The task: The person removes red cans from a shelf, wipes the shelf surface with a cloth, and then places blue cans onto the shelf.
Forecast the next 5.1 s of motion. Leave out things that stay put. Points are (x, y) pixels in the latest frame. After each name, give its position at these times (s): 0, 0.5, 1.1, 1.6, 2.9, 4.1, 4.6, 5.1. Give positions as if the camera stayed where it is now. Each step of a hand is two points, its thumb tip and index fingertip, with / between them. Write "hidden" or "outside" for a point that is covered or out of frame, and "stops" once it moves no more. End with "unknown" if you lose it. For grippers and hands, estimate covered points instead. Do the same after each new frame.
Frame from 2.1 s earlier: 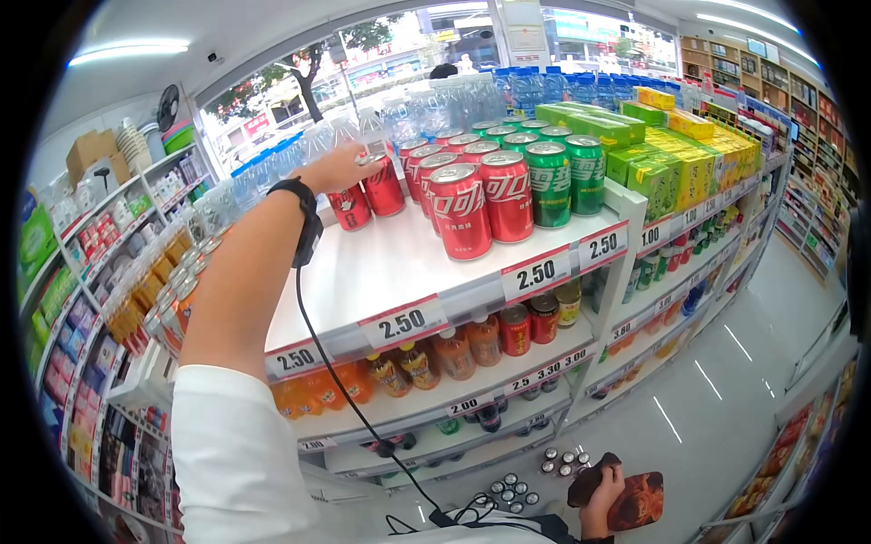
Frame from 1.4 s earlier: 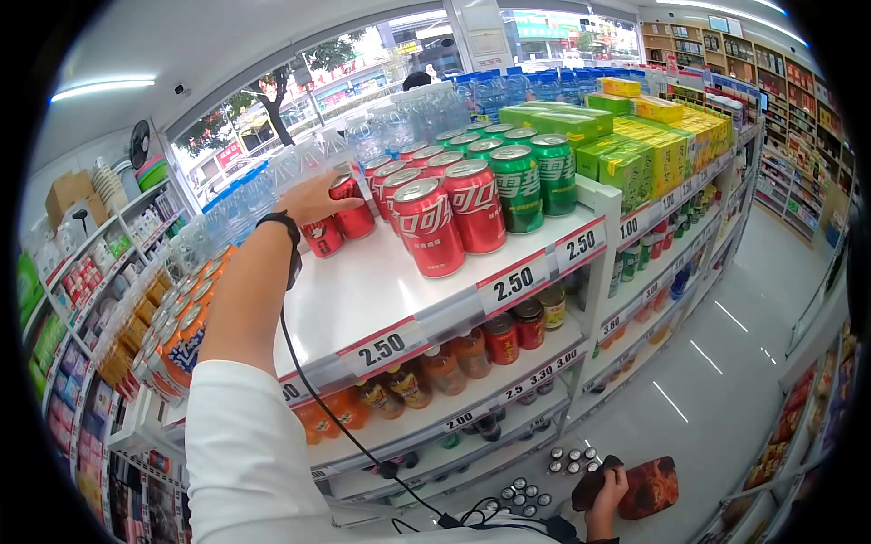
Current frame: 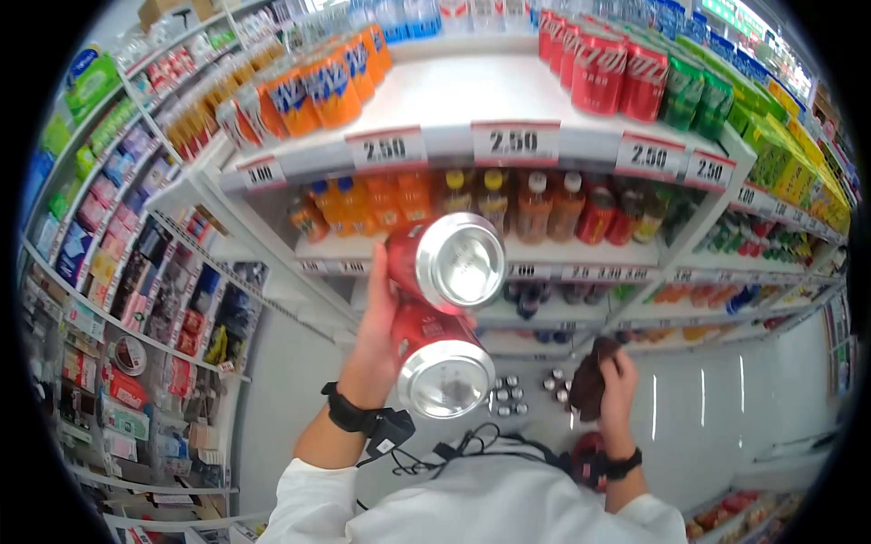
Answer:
red cola can: (442, 261) (407, 382) (391, 405) (395, 420) (410, 461) (410, 468) (443, 441) (578, 409)
red cola can: (441, 362) (389, 451) (390, 462) (374, 475) (379, 508) (390, 511) (432, 488) (556, 443)
brown cloth: (591, 379) (438, 429) (383, 450) (377, 467) (407, 506) (441, 500) (483, 495) (611, 467)
left hand: (365, 244)/(452, 256) (351, 365)/(408, 379) (337, 398)/(384, 412) (341, 414)/(387, 433) (355, 431)/(400, 444) (361, 476)/(382, 420) (418, 448)/(419, 410) (600, 413)/(589, 389)
right hand: (603, 351)/(597, 342) (430, 435)/(430, 416) (375, 451)/(375, 436) (367, 463)/(366, 446) (395, 487)/(398, 482) (431, 469)/(430, 467) (496, 450)/(476, 465) (624, 446)/(606, 454)

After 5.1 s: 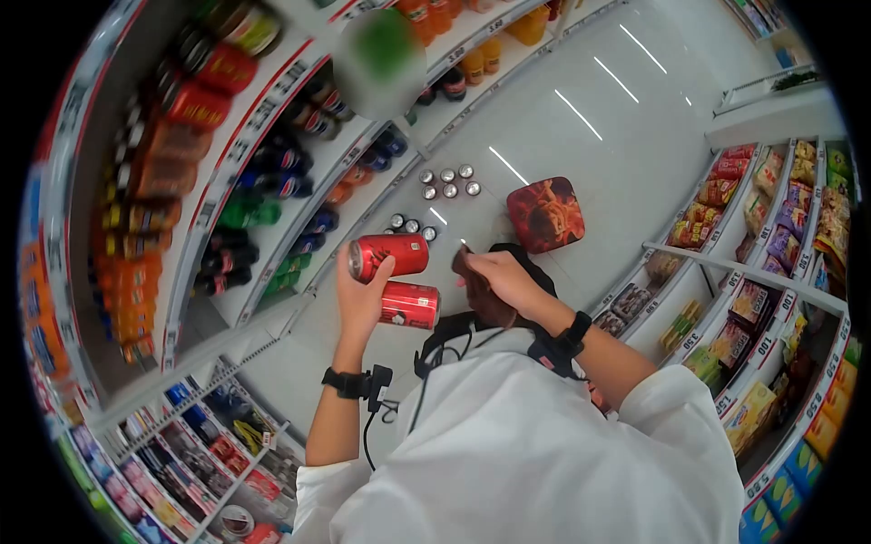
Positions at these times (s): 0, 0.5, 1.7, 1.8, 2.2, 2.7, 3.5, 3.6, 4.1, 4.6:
red cola can: (389, 256) (449, 202) (448, 209) stops
red cola can: (407, 305) (466, 219) (462, 224) (462, 227) (463, 249) (461, 242) (452, 233) stops
brown cloth: (482, 290) (501, 257) (491, 272) (490, 272) (489, 274) (490, 274) (486, 273) (486, 272) (495, 220) (303, 230)
left hand: (394, 256)/(364, 238) (453, 185)/(427, 186) (457, 209)/(435, 207) (457, 211)/(433, 212) (455, 231)/(455, 243) (457, 229)/(460, 237) (451, 219)/(446, 231) (449, 219)/(446, 230) (468, 206)/(476, 214) (317, 291)/(318, 219)
right hand: (472, 256)/(464, 278) (508, 243)/(496, 247) (495, 264)/(484, 268) (494, 264)/(483, 268) (493, 264)/(482, 270) (493, 265)/(484, 270) (490, 265)/(480, 268) (489, 264)/(479, 268) (502, 201)/(488, 206) (308, 298)/(276, 287)

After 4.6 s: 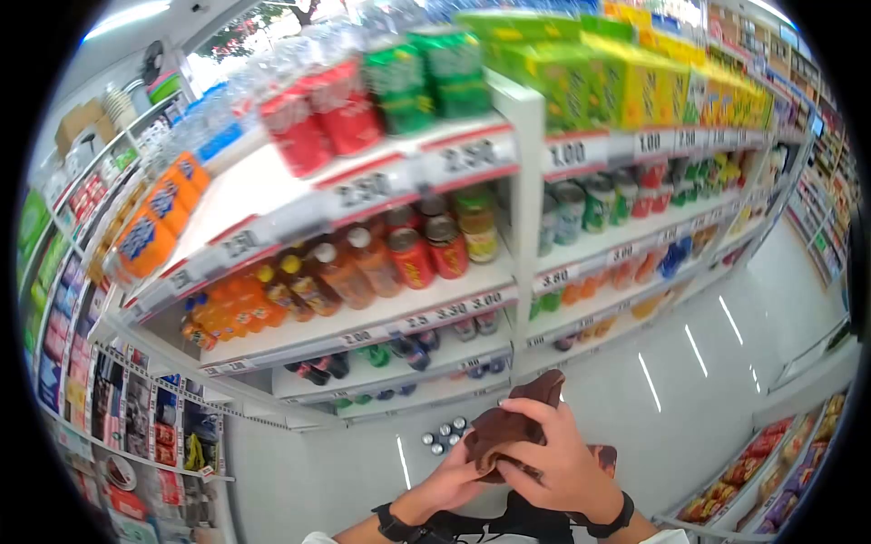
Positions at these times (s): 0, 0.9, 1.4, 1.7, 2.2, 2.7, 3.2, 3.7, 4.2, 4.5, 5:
brown cloth: (510, 426) (143, 416) (148, 252) (195, 158) (240, 173) (244, 194) (180, 240) (196, 222) (134, 249) (136, 285) (144, 284)
left hand: (487, 459)/(497, 416) (120, 444)/(149, 375) (156, 412)/(145, 359) (176, 282)/(166, 245) (218, 262)/(213, 227) (203, 272)/(206, 249) (208, 282)/(210, 257) (206, 281)/(207, 264) (230, 280)/(233, 264) (252, 316)/(255, 304) (254, 319)/(257, 308)
right hand: (507, 464)/(499, 450) (162, 439)/(129, 367) (161, 259)/(127, 212) (192, 161)/(189, 123) (243, 172)/(233, 148) (242, 195)/(245, 181) (177, 246)/(183, 246) (191, 224)/(200, 222) (137, 259)/(129, 246) (139, 296)/(132, 280) (142, 295)/(143, 283)

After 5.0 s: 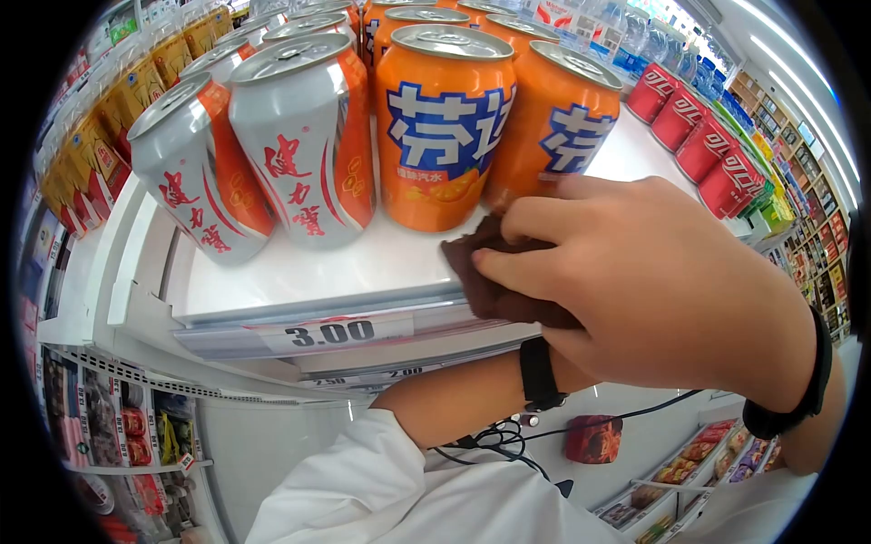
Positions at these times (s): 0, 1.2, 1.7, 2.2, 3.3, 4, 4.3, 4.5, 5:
brown cloth: (506, 275) (520, 274) (504, 272) (538, 268) (705, 186) (640, 155) (624, 159) (711, 181) (764, 205)
left hand: (643, 331)/(649, 320) (647, 341)/(649, 332) (650, 344)/(652, 337) (652, 345)/(652, 339) (675, 291)/(681, 277) (677, 298)/(678, 283) (677, 295)/(672, 292) (680, 289)/(687, 277) (719, 300)/(745, 258)
right hand: (562, 319)/(503, 269) (557, 315)/(522, 274) (534, 308)/(489, 266) (573, 301)/(537, 260) (670, 129)/(677, 91) (612, 113)/(648, 96) (584, 87)/(639, 91) (716, 104)/(696, 99) (793, 147)/(765, 166)

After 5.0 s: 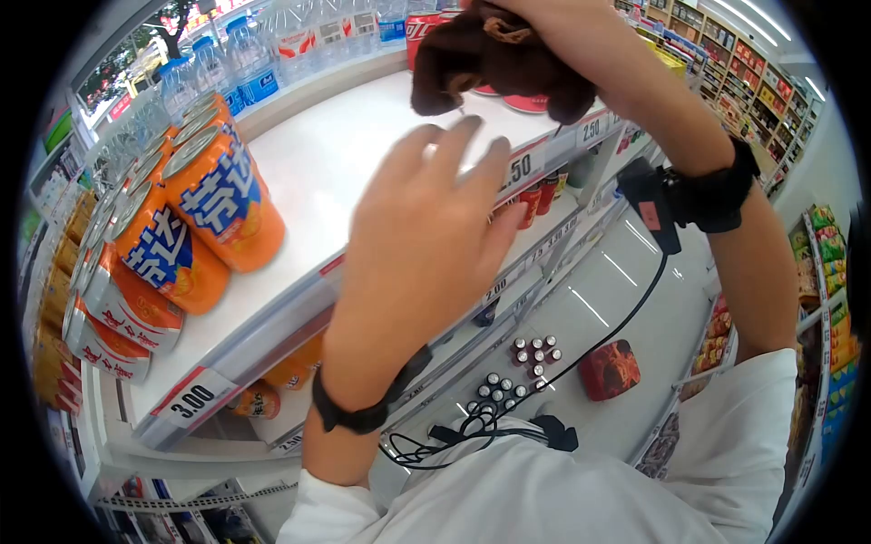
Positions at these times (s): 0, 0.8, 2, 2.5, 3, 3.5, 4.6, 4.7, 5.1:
brown cloth: (497, 63) (386, 82) (352, 140) (402, 151) (335, 138) (322, 113) (408, 90) (414, 96) (470, 110)
left hand: (500, 207)/(500, 140) (372, 34)/(371, 22) (364, 128)/(321, 141) (423, 186)/(400, 171) (360, 161)/(341, 152) (349, 102)/(320, 101) (446, 107)/(426, 108) (449, 111)/(429, 112) (478, 156)/(479, 142)
right hand: outside/(472, 23) (443, 220)/(416, 181) (495, 168)/(478, 168) (495, 184)/(474, 168) (494, 188)/(475, 163) (497, 189)/(485, 171) (491, 188)/(479, 166) (494, 191)/(483, 168) (500, 199)/(476, 173)

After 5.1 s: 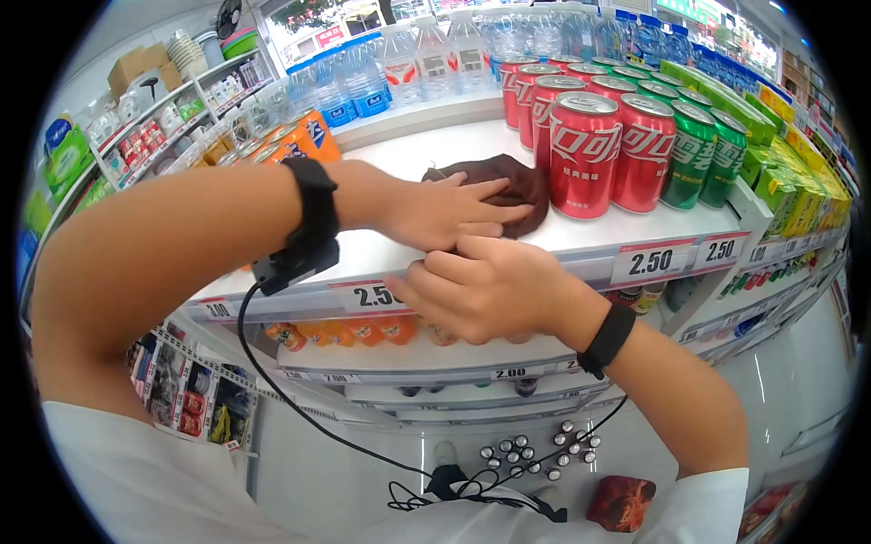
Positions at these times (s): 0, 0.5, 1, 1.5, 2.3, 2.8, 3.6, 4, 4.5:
brown cloth: (495, 194) (380, 217) (407, 212) (483, 182) (420, 143) (384, 208) (482, 203) (488, 182) (424, 106)
left hand: (471, 249)/(501, 231) (410, 239)/(418, 203) (401, 256)/(428, 226) (465, 224)/(490, 208) (449, 149)/(434, 129) (397, 243)/(405, 207) (453, 247)/(493, 233) (482, 226)/(504, 204) (414, 91)/(416, 90)
right hand: (445, 305)/(407, 274) (446, 297)/(405, 279) (436, 306)/(426, 288) (437, 298)/(448, 286) (419, 310)/(436, 286) (446, 292)/(434, 280) (433, 291)/(423, 273) (436, 295)/(442, 280) (444, 288)/(419, 270)

